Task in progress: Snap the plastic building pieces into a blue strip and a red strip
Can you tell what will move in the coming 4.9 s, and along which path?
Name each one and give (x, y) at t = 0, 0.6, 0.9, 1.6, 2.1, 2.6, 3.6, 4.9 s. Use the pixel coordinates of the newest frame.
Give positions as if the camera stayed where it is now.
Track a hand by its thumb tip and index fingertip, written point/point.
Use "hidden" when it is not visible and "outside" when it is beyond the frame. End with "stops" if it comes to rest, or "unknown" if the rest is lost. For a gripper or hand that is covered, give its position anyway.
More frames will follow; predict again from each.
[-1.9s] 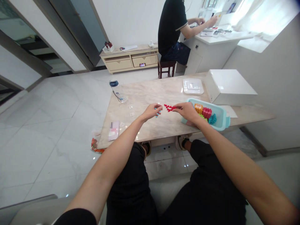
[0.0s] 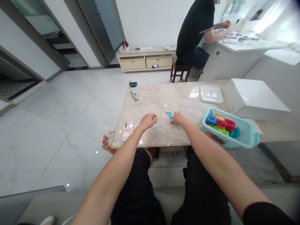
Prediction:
light blue triangular building piece: (172, 117) (179, 127) (170, 121) (151, 117) (152, 119) (169, 124) (171, 118) (171, 116)
light blue triangular building piece: (168, 114) (168, 114) (168, 114) (168, 113) (165, 119) (174, 122) (173, 118) (172, 116)
left hand: (157, 119)/(158, 119) (170, 124)/(169, 123) (173, 119)/(172, 121) (151, 115)/(147, 113) (151, 117)/(149, 114) (173, 124)/(170, 119) (174, 116)/(170, 116) (172, 114)/(168, 114)
right hand: (172, 123)/(175, 115) (181, 132)/(178, 125) (172, 126)/(170, 123) (167, 116)/(169, 114) (167, 122)/(167, 119) (174, 121)/(174, 121) (173, 115)/(171, 115) (169, 120)/(168, 115)

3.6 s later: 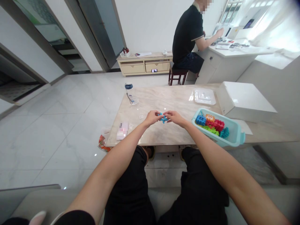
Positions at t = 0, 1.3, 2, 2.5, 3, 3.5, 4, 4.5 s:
right hand: (164, 115)/(163, 116) (160, 120)/(160, 116) (162, 119)/(163, 119) (163, 118)/(163, 119) (164, 118)/(164, 119) (163, 121)/(163, 119) (159, 121)/(159, 118) (162, 121)/(158, 116)

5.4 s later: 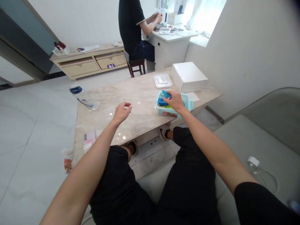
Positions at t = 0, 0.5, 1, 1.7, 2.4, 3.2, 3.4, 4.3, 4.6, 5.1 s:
blue square building pieces: hidden hidden (162, 102) (164, 98) (131, 110) (120, 119) stops
left hand: (131, 107)/(131, 105) (143, 106)/(143, 104) (141, 109)/(142, 109) (147, 103)/(147, 104) (132, 109)/(131, 111) (110, 123)/(110, 122) (112, 123)/(112, 122) (114, 119)/(115, 119) (129, 109)/(130, 109) (148, 105)/(149, 104)
right hand: (163, 98)/(163, 93) (167, 99)/(165, 95) (160, 106)/(160, 101) (162, 101)/(164, 94) (129, 115)/(129, 110) (122, 122)/(120, 117) (123, 122)/(121, 116) (124, 117)/(122, 115) (133, 108)/(130, 109) (163, 99)/(162, 98)

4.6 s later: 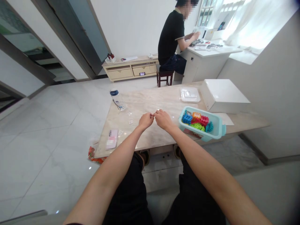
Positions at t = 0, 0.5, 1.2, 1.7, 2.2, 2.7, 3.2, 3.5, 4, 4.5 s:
blue square building pieces: hidden (188, 115) (193, 113) (162, 113) (148, 118) (154, 119) (147, 122) (148, 122) (148, 122) (145, 122)
left hand: (153, 117)/(153, 117) (172, 117)/(173, 116) (165, 116)/(166, 116) (160, 108)/(164, 112) (150, 116)/(150, 119) (143, 120)/(143, 121) (133, 124)/(134, 124) (133, 125)/(134, 125) stops
right hand: (157, 117)/(154, 117) (190, 114)/(189, 112) (190, 117)/(193, 110) (161, 117)/(160, 109) (146, 123)/(146, 118) (152, 123)/(154, 118) (147, 127)/(148, 120) (148, 127)/(149, 120) (148, 126)/(149, 120) (145, 126)/(145, 121)

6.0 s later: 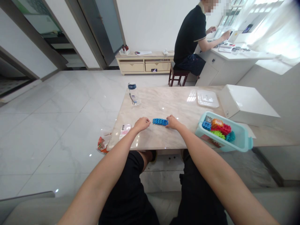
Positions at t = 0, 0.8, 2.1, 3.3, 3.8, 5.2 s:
stack of blue square building pieces: (206, 126) (206, 126) (206, 126) (206, 124) (207, 123) (163, 119)
left hand: (149, 123)/(149, 125) (149, 124)/(149, 126) (199, 118)/(198, 115) (186, 124)/(184, 125) (187, 124)/(185, 124) (163, 116)/(161, 123)
right hand: (166, 127)/(167, 121) (165, 125)/(164, 120) (217, 124)/(215, 119) (205, 127)/(203, 122) (205, 126)/(203, 122) (160, 124)/(160, 117)

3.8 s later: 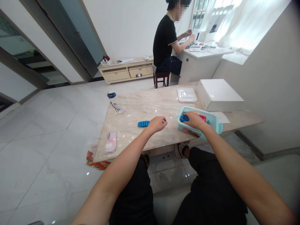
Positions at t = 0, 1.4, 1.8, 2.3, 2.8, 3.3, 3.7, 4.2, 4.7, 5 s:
stack of blue square building pieces: (185, 118) (144, 122) (137, 122) (146, 120) (148, 120) (146, 122) (147, 121) (147, 121) (146, 119) (145, 121)
left hand: (166, 123)/(166, 123) (144, 119)/(144, 126) (137, 119)/(138, 126) (144, 114)/(151, 124) (147, 114)/(151, 120) (146, 115)/(151, 120) (146, 114)/(151, 121) (148, 116)/(151, 121) (147, 115)/(151, 119) (145, 115)/(150, 120)
right hand: (184, 121)/(183, 118) (143, 128)/(142, 121) (136, 127)/(138, 123) (146, 126)/(146, 120) (145, 126)/(145, 118) (146, 127)/(145, 121) (146, 126)/(146, 121) (148, 125)/(148, 120) (147, 124)/(146, 118) (145, 126)/(145, 120)

